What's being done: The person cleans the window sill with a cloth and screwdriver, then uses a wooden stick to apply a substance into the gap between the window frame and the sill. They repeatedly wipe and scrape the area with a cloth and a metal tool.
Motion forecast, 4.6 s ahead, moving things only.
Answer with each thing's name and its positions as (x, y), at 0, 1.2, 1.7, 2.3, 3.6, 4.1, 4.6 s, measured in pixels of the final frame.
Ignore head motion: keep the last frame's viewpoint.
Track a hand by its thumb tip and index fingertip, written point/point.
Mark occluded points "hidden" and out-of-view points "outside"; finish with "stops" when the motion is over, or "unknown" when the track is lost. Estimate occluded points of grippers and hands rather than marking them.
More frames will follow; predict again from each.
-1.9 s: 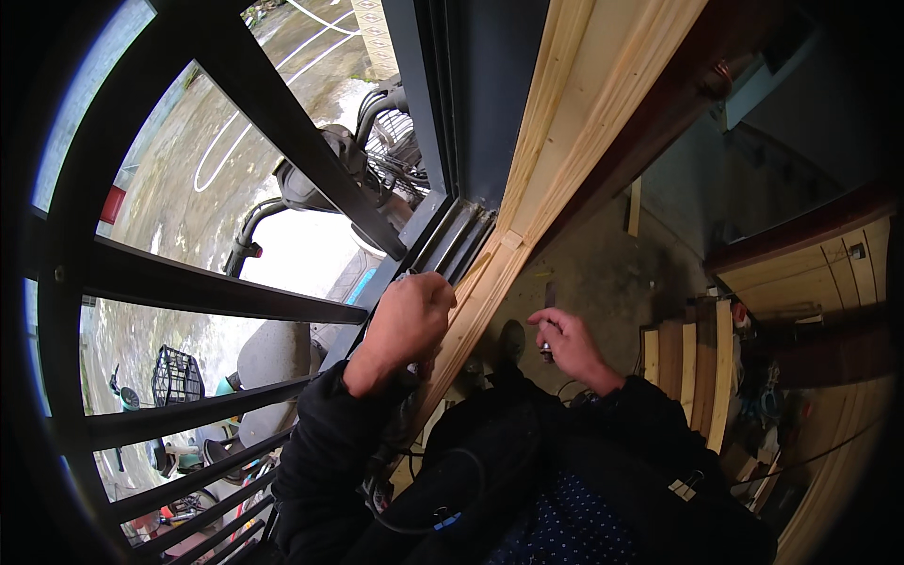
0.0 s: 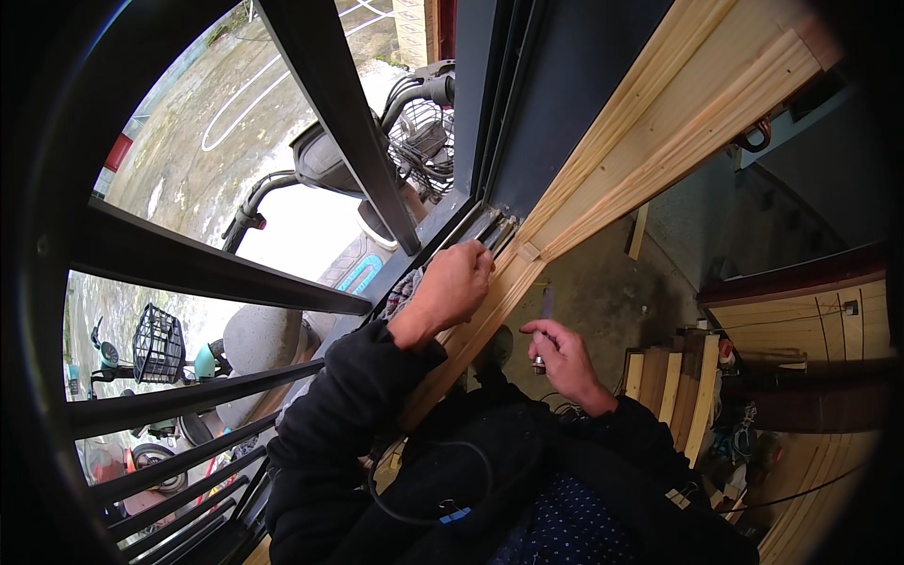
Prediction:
thin wooden stick: (500, 240) (490, 255) (500, 237) (493, 268) (489, 228) (482, 239) (489, 231)
left hand: (486, 251)/(484, 267) (466, 277)/(462, 286) (483, 258)/(478, 266) (475, 285)/(471, 295) (480, 243)/(474, 263) (466, 255)/(461, 275) (475, 248)/(468, 265)

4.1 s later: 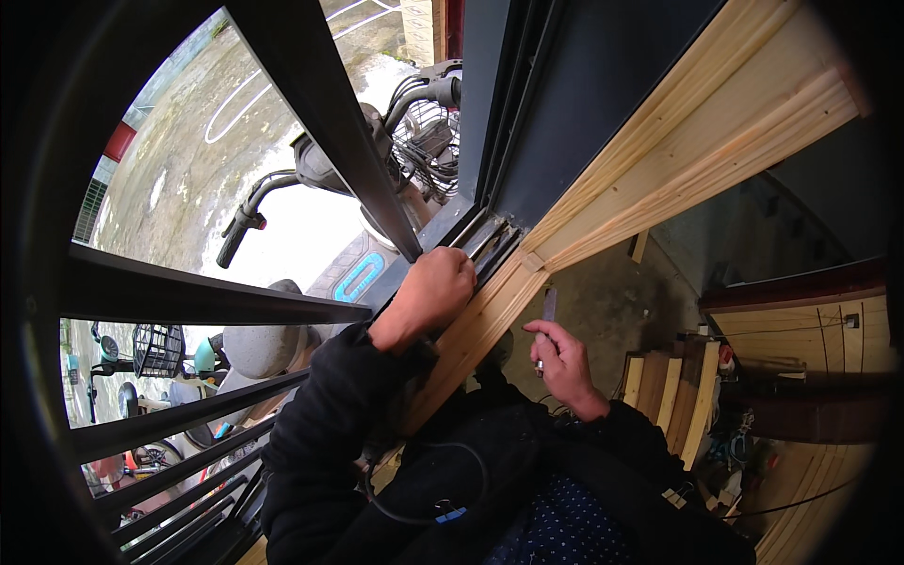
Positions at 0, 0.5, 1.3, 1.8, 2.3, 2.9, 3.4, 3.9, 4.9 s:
thin wooden stick: (486, 246) (492, 238) (493, 237) (493, 236) (492, 235) (514, 303) (490, 266) (489, 236) (491, 238)
flat metal chisel: (547, 318) (547, 322) (546, 319) (546, 320) (545, 320) (533, 334) (559, 328) stops
left hand: (469, 262)/(463, 282) (478, 255)/(471, 271) (478, 258)/(472, 270) (479, 255)/(473, 268) (476, 256)/(472, 266) (486, 321)/(480, 323) (462, 289)/(462, 294) (470, 259)/(463, 266) (472, 256)/(469, 266)
right hand: (538, 336)/(526, 330) (538, 339)/(525, 332) (538, 337)/(525, 330) (537, 337)/(524, 331) (534, 339)/(522, 330) (526, 355)/(513, 344) (550, 342)/(538, 336) stops

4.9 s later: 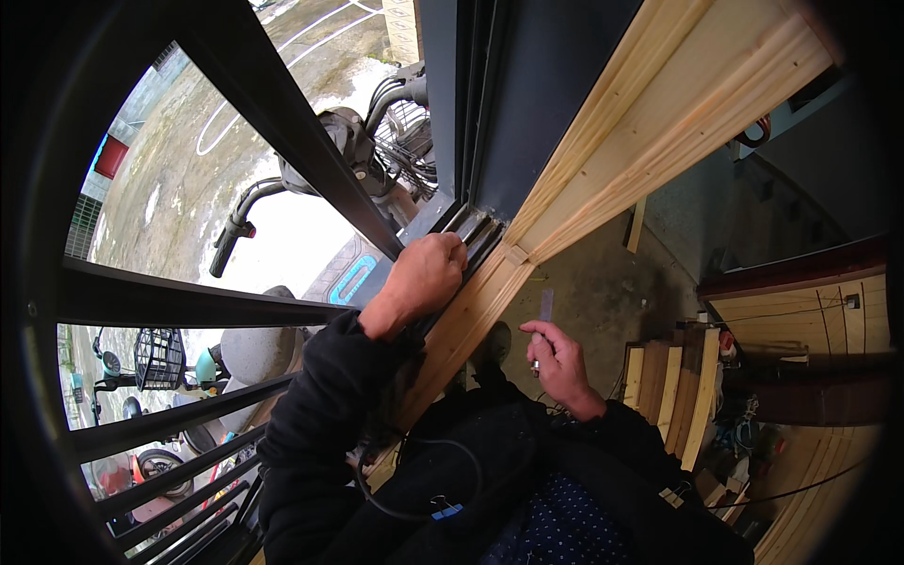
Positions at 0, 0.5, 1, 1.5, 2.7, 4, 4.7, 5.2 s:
thin wooden stick: (475, 233) (483, 271) (465, 245) (467, 231) hidden hidden hidden hidden
flat metal chisel: (545, 319) (534, 321) (546, 313) (543, 311) (513, 312) (515, 302) stops
left hand: (456, 252)/(454, 263) (455, 290)/(454, 296) (436, 280)/(437, 286) (444, 252)/(446, 258) (397, 300)/(390, 302) (392, 286)/(389, 293) (397, 284)/(394, 288) (419, 271)/(414, 277)
right hand: (535, 335)/(522, 329) (524, 343)/(511, 334) (535, 330)/(524, 322) (533, 330)/(520, 322) (506, 335)/(493, 328) (509, 325)/(496, 319) stops

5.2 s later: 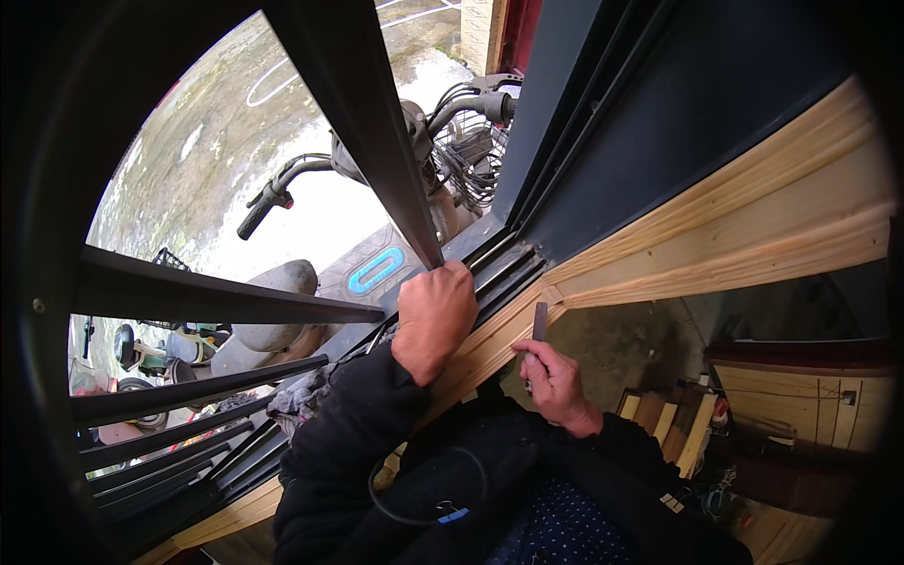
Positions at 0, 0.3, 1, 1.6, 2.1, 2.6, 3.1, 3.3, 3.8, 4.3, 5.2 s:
left hand: (452, 285)/(446, 289) (466, 272)/(462, 278) (469, 267)/(465, 272) (473, 260)/(469, 267) (473, 259)/(469, 266) (475, 257)/(471, 264) (471, 263)/(468, 269) (468, 267)/(464, 273) (470, 269)/(466, 273) (459, 278)/(455, 283) (477, 259)/(473, 265)

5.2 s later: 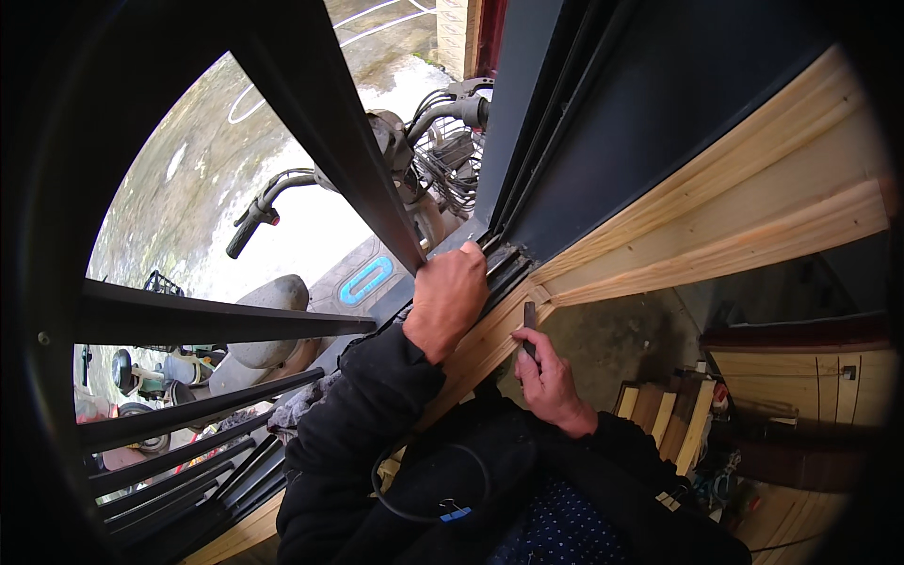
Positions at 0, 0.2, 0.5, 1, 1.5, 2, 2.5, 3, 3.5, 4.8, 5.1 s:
thin wooden stick: (490, 243) (490, 243) (489, 243) (489, 245) (486, 247) (484, 247) (487, 245) (489, 246) hidden (475, 256) (486, 339)
left hand: (464, 264)/(461, 270) (463, 267)/(460, 271) (463, 267)/(460, 271) (462, 270)/(459, 272) (458, 274)/(456, 274) (458, 274)/(455, 278) (460, 270)/(457, 273) (463, 273)/(460, 278) (475, 264)/(469, 264) (445, 293)/(442, 297) (444, 354)/(441, 352)

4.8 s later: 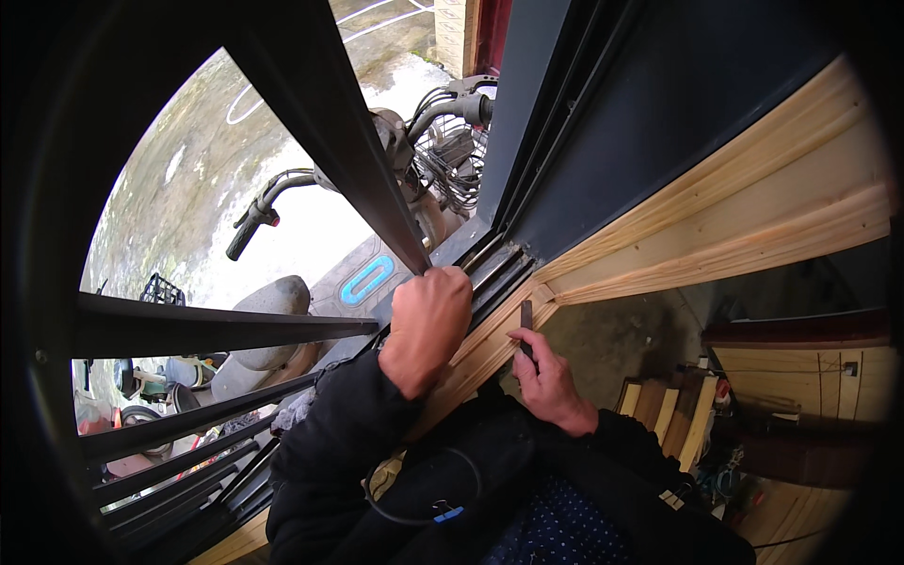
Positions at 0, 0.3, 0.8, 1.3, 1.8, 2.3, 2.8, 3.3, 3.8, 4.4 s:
thin wooden stick: (477, 256) (489, 339) (473, 346) (456, 353) stops
flat metal chisel: (527, 326) (534, 318) (502, 347) (478, 322) stops
long-handled metal spoon: hidden (367, 363) (367, 363) (367, 363) (429, 305) (424, 300) (424, 301) (438, 290) (430, 315) (427, 311)
left hand: (448, 293)/(445, 297) (447, 354)/(444, 352) (480, 360)/(478, 338) (453, 367)/(440, 372) (403, 336)/(388, 349) (396, 318)/(381, 336) (401, 317)/(387, 335) (417, 293)/(407, 310) (418, 308)/(405, 325) (420, 309)/(408, 327)
right hand: (518, 357)/(511, 334) (515, 347)/(506, 327) (486, 372)/(485, 363) (469, 339)/(453, 347) (462, 347)/(450, 354) (460, 352)/(449, 357) (460, 353)/(451, 356) stops

